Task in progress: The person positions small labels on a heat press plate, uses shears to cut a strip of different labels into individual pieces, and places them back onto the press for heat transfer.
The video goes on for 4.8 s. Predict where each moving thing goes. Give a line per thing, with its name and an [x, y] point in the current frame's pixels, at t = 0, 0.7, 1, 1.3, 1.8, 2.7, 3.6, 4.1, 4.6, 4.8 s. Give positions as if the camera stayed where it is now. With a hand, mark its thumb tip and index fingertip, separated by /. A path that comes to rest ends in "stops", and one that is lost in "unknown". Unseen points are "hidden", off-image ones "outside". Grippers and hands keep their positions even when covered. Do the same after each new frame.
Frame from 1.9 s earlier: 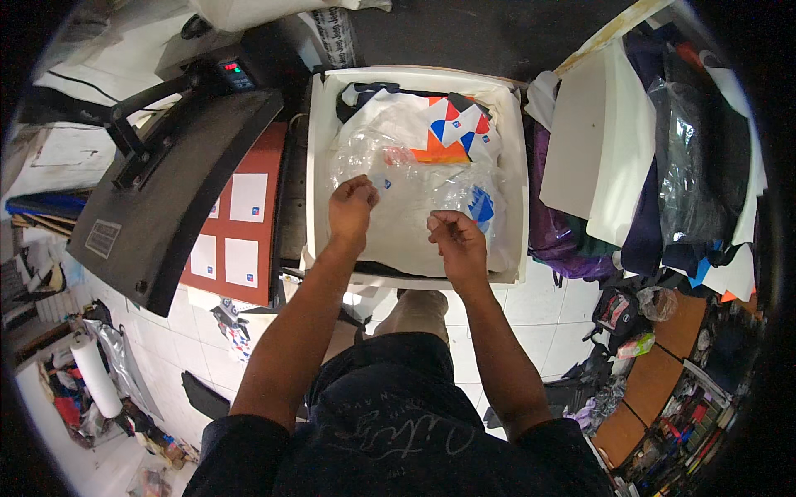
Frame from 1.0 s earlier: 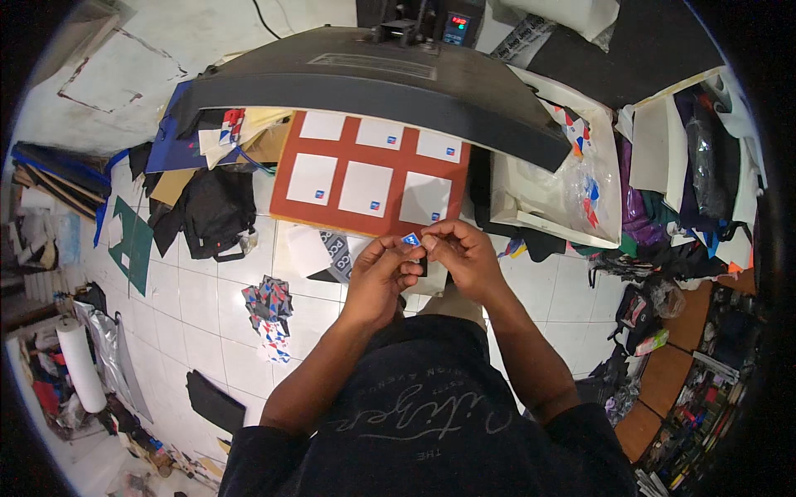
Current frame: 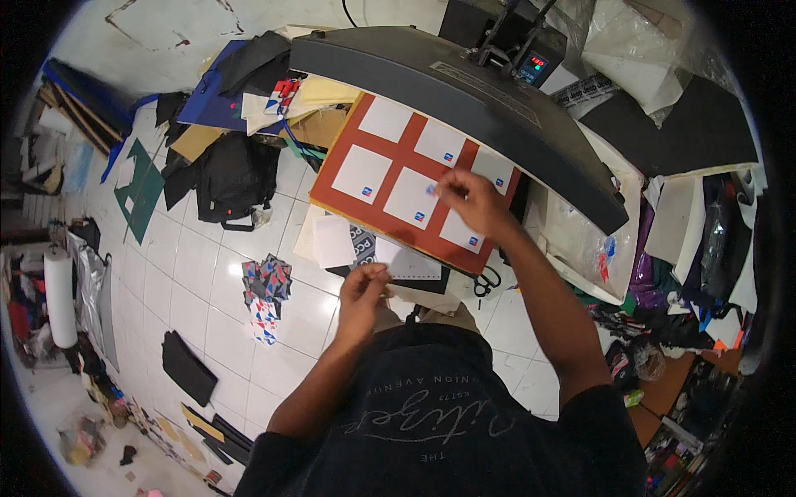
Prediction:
small blue logo label: [430, 190] [402, 134] [403, 136] [402, 138] [402, 136] [403, 136] [401, 135] [383, 130] stops
black heat press lid with lever handle: [473, 106] [473, 106] [473, 106] [473, 106] [473, 106] [473, 106] [473, 106] [473, 106] [497, 109] [484, 117]
left hand: [384, 276]/[385, 270] [253, 334]/[254, 336] [253, 306]/[256, 309] [252, 299]/[255, 302] [254, 306]/[256, 308] [255, 305]/[258, 306] [253, 297]/[256, 299] [254, 297]/[256, 299] [257, 274]/[256, 278] [262, 281]/[266, 284]
right hand: [441, 191]/[443, 194] [405, 131]/[414, 135] [406, 134]/[415, 139] [406, 135]/[415, 140] [405, 133]/[415, 136] [407, 134]/[416, 138] [403, 134]/[414, 134] [389, 194]/[397, 169] unknown

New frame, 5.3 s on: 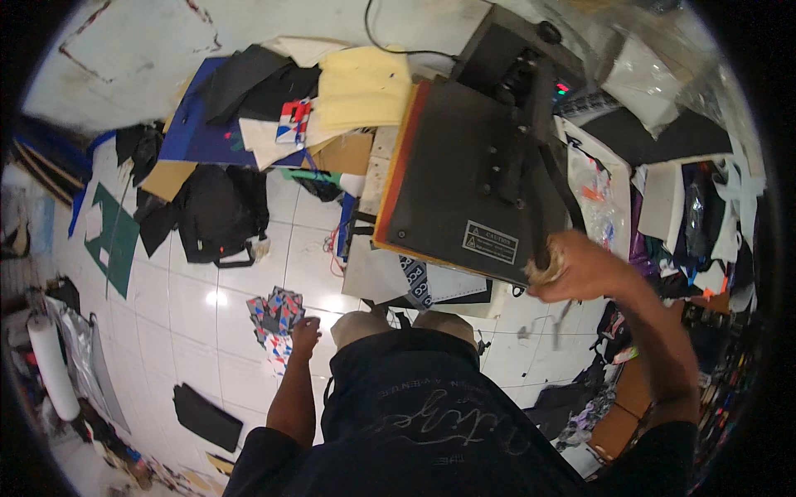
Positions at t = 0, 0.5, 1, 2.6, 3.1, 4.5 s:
black heat press lid with lever handle: [479, 180] [460, 179] [472, 192] [463, 157] [460, 155] [470, 193]
left hand: [317, 318]/[317, 320] [343, 337]/[343, 339] [355, 363]/[355, 362] [467, 445]/[470, 443] [442, 453]/[443, 449] [395, 422]/[393, 420]
right hand: [541, 295]/[548, 274] [485, 280]/[489, 258] [469, 269]/[488, 242] [488, 210]/[498, 188] [481, 207]/[492, 184] [491, 255]/[504, 235]

